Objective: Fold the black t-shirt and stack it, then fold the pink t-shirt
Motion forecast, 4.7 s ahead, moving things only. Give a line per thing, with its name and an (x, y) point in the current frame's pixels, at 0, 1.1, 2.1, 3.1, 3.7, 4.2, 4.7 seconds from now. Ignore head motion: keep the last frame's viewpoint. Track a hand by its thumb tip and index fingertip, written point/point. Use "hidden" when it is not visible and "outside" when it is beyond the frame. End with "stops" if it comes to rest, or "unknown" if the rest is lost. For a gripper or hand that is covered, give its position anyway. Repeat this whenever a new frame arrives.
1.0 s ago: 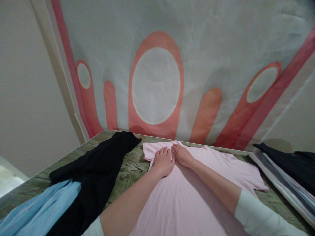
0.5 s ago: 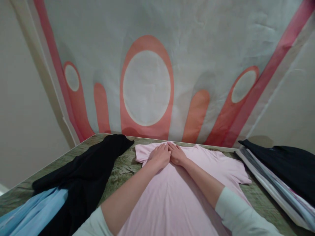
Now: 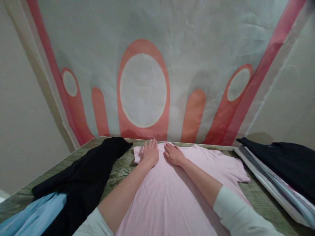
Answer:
pink t-shirt: (177, 186) (180, 189) (171, 178) (178, 181) (179, 183) (185, 195) (185, 195)
left hand: (159, 150)/(158, 143) (162, 155)/(158, 148) (205, 156)/(201, 148) (210, 158)/(202, 149) (207, 154)/(202, 146) (192, 197)/(189, 179) (151, 222)/(153, 195)
right hand: (165, 152)/(164, 146) (168, 164)/(167, 153) (204, 146)/(204, 146) (221, 162)/(223, 156) (222, 177)/(217, 166) (215, 201)/(211, 181) (215, 233)/(208, 200)

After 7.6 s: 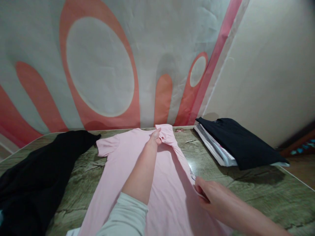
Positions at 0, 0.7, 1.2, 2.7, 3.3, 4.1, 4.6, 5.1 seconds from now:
right hand: (203, 197)/(202, 198) (189, 207)/(194, 213) (189, 203)/(192, 213) unknown

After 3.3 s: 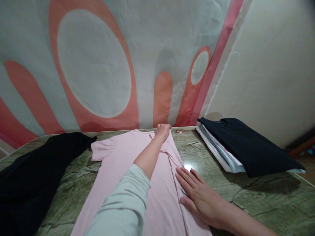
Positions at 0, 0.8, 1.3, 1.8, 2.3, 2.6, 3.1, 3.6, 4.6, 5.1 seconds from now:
left hand: (171, 130)/(172, 130) (177, 148)/(174, 139) (175, 146)/(173, 138) (167, 153)/(173, 146) (165, 152)/(171, 145) (162, 147)/(167, 143) (158, 144)/(160, 142) (164, 145)/(164, 145) (167, 145)/(166, 145) (167, 146)/(166, 147)
right hand: (182, 201)/(175, 176) (184, 188)/(177, 171) (206, 221)/(192, 201) (216, 233)/(197, 227) (209, 223)/(192, 216) (218, 235)/(194, 225) (172, 161)/(174, 164) (173, 160)/(174, 163) (174, 164)/(174, 169) (176, 169)/(179, 172)

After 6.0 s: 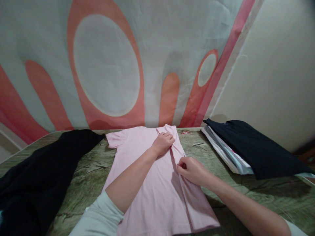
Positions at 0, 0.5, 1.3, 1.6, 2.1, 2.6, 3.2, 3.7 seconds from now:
left hand: (172, 143)/(172, 143) (172, 144)/(170, 145) (172, 144)/(171, 145) (172, 144)/(171, 145) (171, 143)/(171, 144) (173, 146)/(173, 147) (187, 158)/(184, 147) (188, 159)/(185, 149)
right hand: (179, 168)/(181, 172) (183, 180)/(179, 179) (215, 229)/(199, 225) (214, 225)/(198, 223) (208, 229)/(196, 225) outside/(193, 234) (191, 225)/(180, 189) (192, 196)/(184, 186)

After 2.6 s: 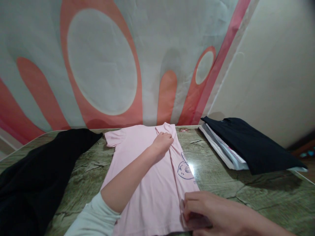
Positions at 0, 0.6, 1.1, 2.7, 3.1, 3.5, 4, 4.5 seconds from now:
left hand: (171, 144)/(171, 144) (185, 155)/(181, 145) (185, 157)/(183, 147) (166, 134)/(164, 133) (161, 134)/(161, 128) (163, 132)/(166, 132) (162, 133)/(165, 132) (185, 146)/(181, 139)
right hand: (200, 234)/(190, 228) (188, 220)/(177, 185) (189, 192)/(182, 183) (177, 128)/(178, 129) (176, 127)/(179, 129) (183, 128)/(177, 125) (179, 128)/(175, 129) (178, 129)/(176, 129)

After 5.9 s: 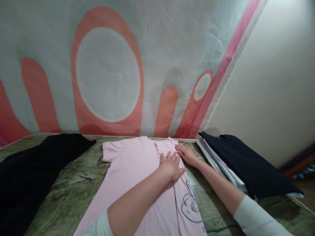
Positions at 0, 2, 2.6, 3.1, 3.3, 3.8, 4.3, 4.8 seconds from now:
pink t-shirt: (145, 179) (147, 186) stops
left hand: (187, 169)/(181, 157) (174, 170)/(174, 171) (175, 172)/(173, 172) (173, 170)/(173, 171) (171, 170)/(171, 172) (173, 173)/(175, 172) (174, 175)/(174, 179) (173, 178)/(178, 179)
right hand: (178, 151)/(174, 148) (173, 157)/(171, 150) stops

